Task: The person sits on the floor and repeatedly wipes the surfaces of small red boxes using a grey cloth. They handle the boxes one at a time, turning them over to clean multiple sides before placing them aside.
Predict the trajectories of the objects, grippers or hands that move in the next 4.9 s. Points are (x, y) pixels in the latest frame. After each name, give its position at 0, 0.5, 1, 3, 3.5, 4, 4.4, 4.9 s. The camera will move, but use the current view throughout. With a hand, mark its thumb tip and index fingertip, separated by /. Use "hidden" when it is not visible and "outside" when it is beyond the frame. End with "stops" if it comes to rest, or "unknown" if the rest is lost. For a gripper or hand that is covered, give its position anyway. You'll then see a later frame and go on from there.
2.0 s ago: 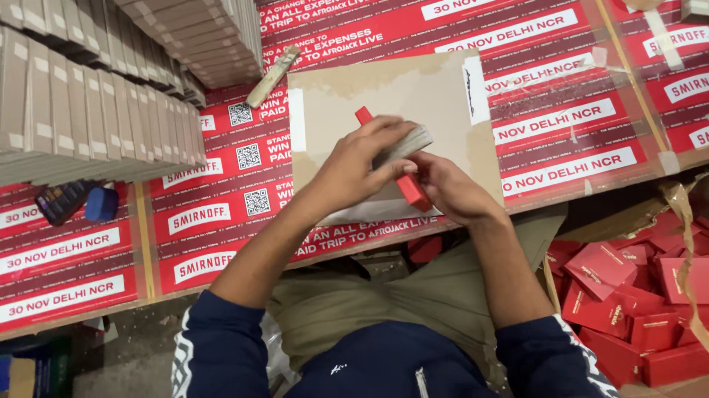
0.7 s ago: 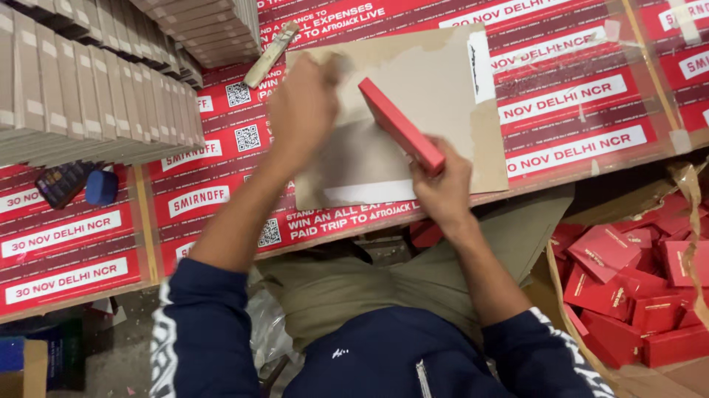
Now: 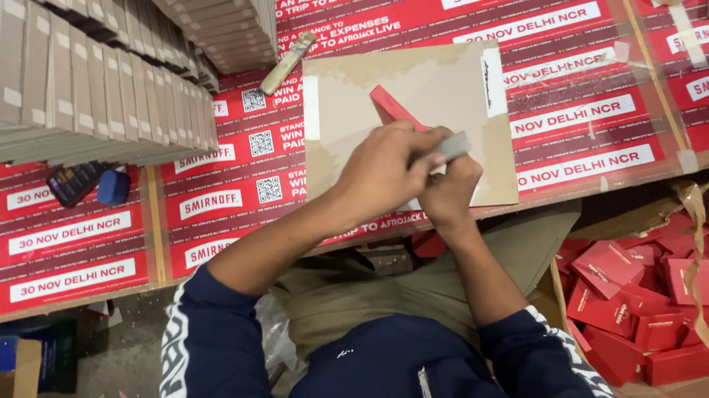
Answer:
grey scraper blade with cream handle: (446, 149) (429, 107) (450, 127) (363, 154) (369, 164) (374, 157) (377, 122) (412, 110)
small red box: (405, 125) (411, 121) (407, 113) hidden hidden hidden (624, 355) (624, 355)
small red box: hidden hidden hidden outside outside outside (440, 134) (439, 159)
left hand: (433, 156)/(443, 128) (412, 150)/(418, 126) (422, 160)/(436, 127) (379, 146)/(391, 142) (383, 156)/(399, 159) (388, 148)/(407, 148) (389, 109)/(398, 101) (413, 119)/(432, 112)
right hand: (432, 147)/(434, 138) (406, 145)/(427, 132) (402, 145)/(428, 133) unknown

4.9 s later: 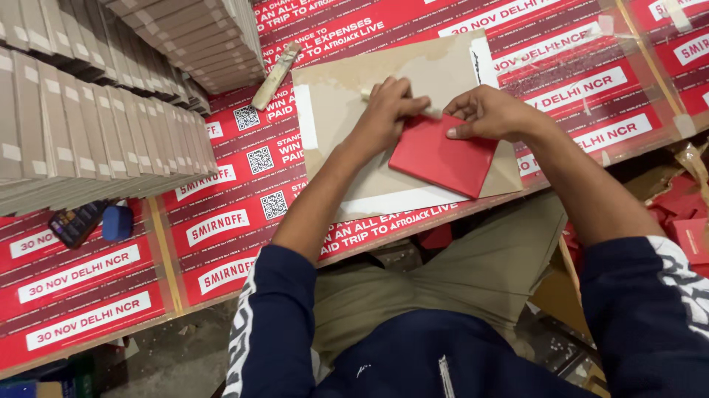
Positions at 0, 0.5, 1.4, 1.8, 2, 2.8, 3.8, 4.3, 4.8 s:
grey scraper blade with cream handle: (408, 106) (360, 111) (391, 168) (361, 108) (374, 131) (414, 138) (411, 120) (416, 126) (366, 187)
small red box: (443, 153) (434, 140) (431, 135) (419, 108) (415, 109) (409, 114) (411, 117) (413, 124) (412, 127)
left hand: (410, 116)/(428, 106) (362, 128)/(375, 113) (398, 168)/(413, 157) (364, 120)/(364, 98) (380, 139)/(376, 120) (415, 143)/(411, 134) (422, 129)/(432, 118) (412, 137)/(427, 130) (362, 190)/(381, 181)
right hand: (449, 137)/(444, 126) (446, 124)/(440, 118) (444, 118)/(440, 115) (431, 106)/(430, 101) (431, 105)/(427, 99) (435, 94)/(417, 93) (488, 67)/(414, 99) (454, 61)/(410, 97) (416, 106)/(405, 106)

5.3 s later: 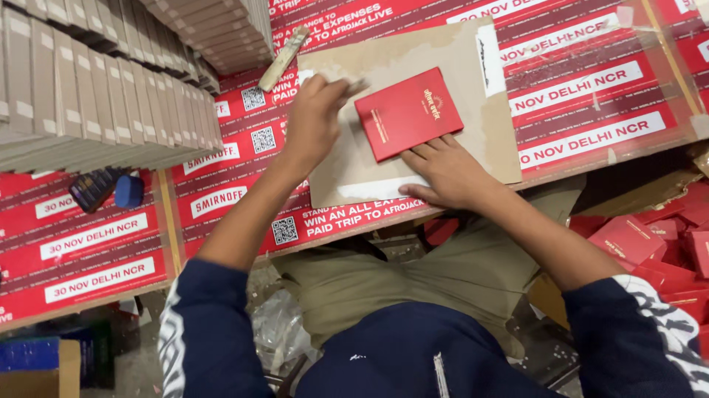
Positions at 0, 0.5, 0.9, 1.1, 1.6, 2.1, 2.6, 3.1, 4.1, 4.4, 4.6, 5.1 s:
grey scraper blade with cream handle: (346, 88) (389, 162) (403, 73) (468, 78) (428, 138) (414, 130) (395, 110) (351, 163) (440, 149) (438, 175) (389, 112) (402, 149)
small red box: (408, 113) (409, 109) (410, 108) (408, 110) (409, 112) (409, 109) (411, 112) (410, 110) (393, 121) (401, 121) (412, 130) (392, 136)
left hand: (342, 101)/(348, 84) (376, 168)/(390, 150) (420, 77)/(406, 82) (463, 89)/(460, 80) (441, 143)/(454, 135) (408, 150)/(431, 137) (392, 128)/(420, 118) (349, 171)/(364, 159) (407, 172)/(430, 121) (394, 176)/(420, 137) (397, 144)/(407, 109) (414, 153)/(415, 130)
right hand: (403, 188)/(404, 147) (394, 200)/(402, 148) (393, 204)/(398, 149) (395, 203)/(397, 158) (396, 206)/(398, 151) (395, 204)/(404, 149) (393, 207)/(398, 147) (394, 204)/(403, 144) (399, 161)/(414, 154) (420, 136)/(429, 132) (428, 123)/(426, 102) (417, 140)/(396, 132)

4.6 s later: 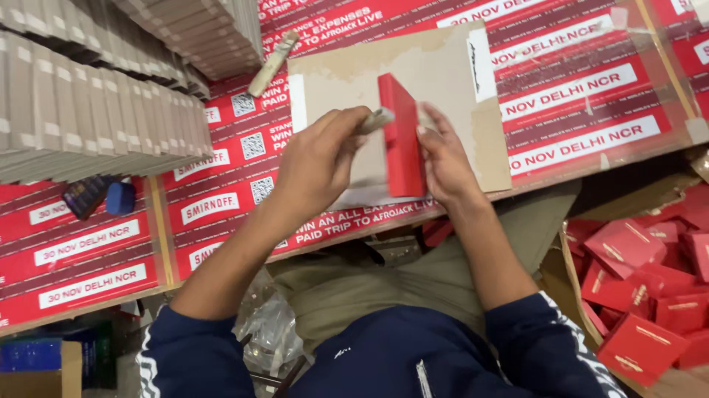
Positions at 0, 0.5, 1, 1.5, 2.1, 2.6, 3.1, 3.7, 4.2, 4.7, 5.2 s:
grey scraper blade with cream handle: (371, 122) (387, 158) (370, 120) (429, 211) (390, 119) (338, 69) (352, 75) (391, 67) (359, 169) (415, 117) (363, 205)
small red box: (401, 136) (380, 142) (380, 126) (377, 119) (389, 126) (388, 121) (386, 123) (407, 133) (406, 143) stops
left hand: (380, 154)/(389, 119) (398, 161)/(400, 138) (365, 131)/(372, 105) (400, 220)/(429, 188) (381, 134)/(394, 95) (333, 103)/(353, 49) (341, 111)/(358, 75) (408, 86)/(421, 77) (368, 182)/(383, 169) (433, 115)/(437, 103) (373, 217)/(388, 201)
right hand: (417, 129)/(414, 107) (405, 147)/(385, 137) (391, 160)/(394, 135) (387, 146)/(397, 128) (389, 145)/(410, 132) (390, 146)/(410, 141) (391, 148)/(413, 129) (420, 134)/(459, 112) (425, 133)/(451, 129) (482, 100)/(461, 109) (427, 131)/(447, 114)

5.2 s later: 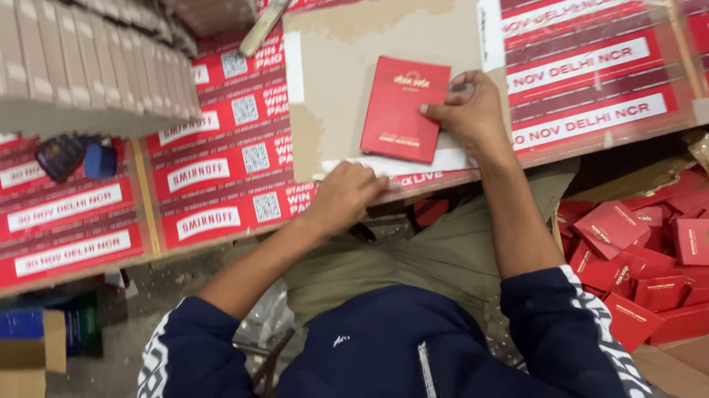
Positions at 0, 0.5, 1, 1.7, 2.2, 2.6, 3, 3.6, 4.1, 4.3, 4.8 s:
grey scraper blade with cream handle: (360, 177) (393, 156) (437, 178) (454, 88) (454, 85) (452, 76) (439, 21) (445, 17) outside (385, 9) (380, 51)
small red box: (405, 109) (417, 101) outside hidden hidden hidden hidden (662, 230) stops
small red box: hidden hidden hidden hidden outside outside outside outside (481, 66) (429, 97) (422, 103)
left hand: (370, 189)/(386, 173) (405, 164)/(401, 145) (435, 183)/(438, 172) (474, 72)/(488, 76) (471, 75)/(486, 82) (470, 57)/(487, 60) outside outside outside (376, 16)/outside (398, 62)/(407, 54)
right hand: (429, 102)/(451, 84) (438, 88)/(464, 74) (708, 240)/outside unknown

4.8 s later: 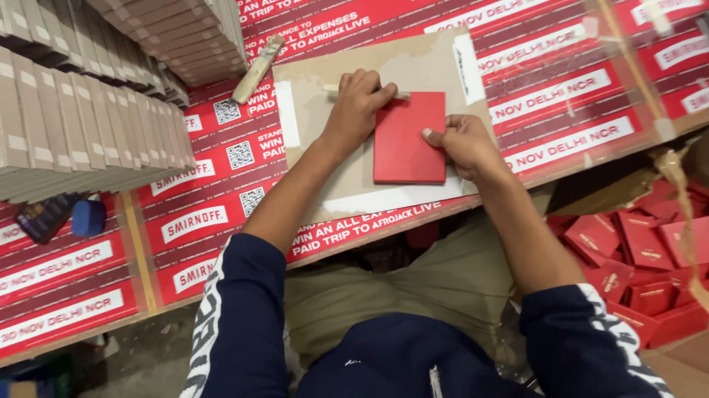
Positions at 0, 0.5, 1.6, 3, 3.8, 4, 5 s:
grey scraper blade with cream handle: (368, 93) (354, 171) (383, 99) (368, 124) (450, 79) (440, 58) (412, 115)
small red box: (410, 137) (409, 111) (400, 117) (404, 108) (402, 111) (401, 112) (397, 114)
left hand: (385, 101)/(393, 94) (360, 184)/(372, 166) (373, 113)/(376, 103) (368, 129)/(375, 118) (447, 94)/(447, 85) (436, 85)/(441, 63) (415, 144)/(428, 135)
right hand: (425, 130)/(427, 128) (428, 115)/(422, 109) (415, 129)/(409, 119) (379, 188)/(392, 145) (376, 192)/(381, 150) (372, 190)/(386, 151) (377, 197)/(390, 153)

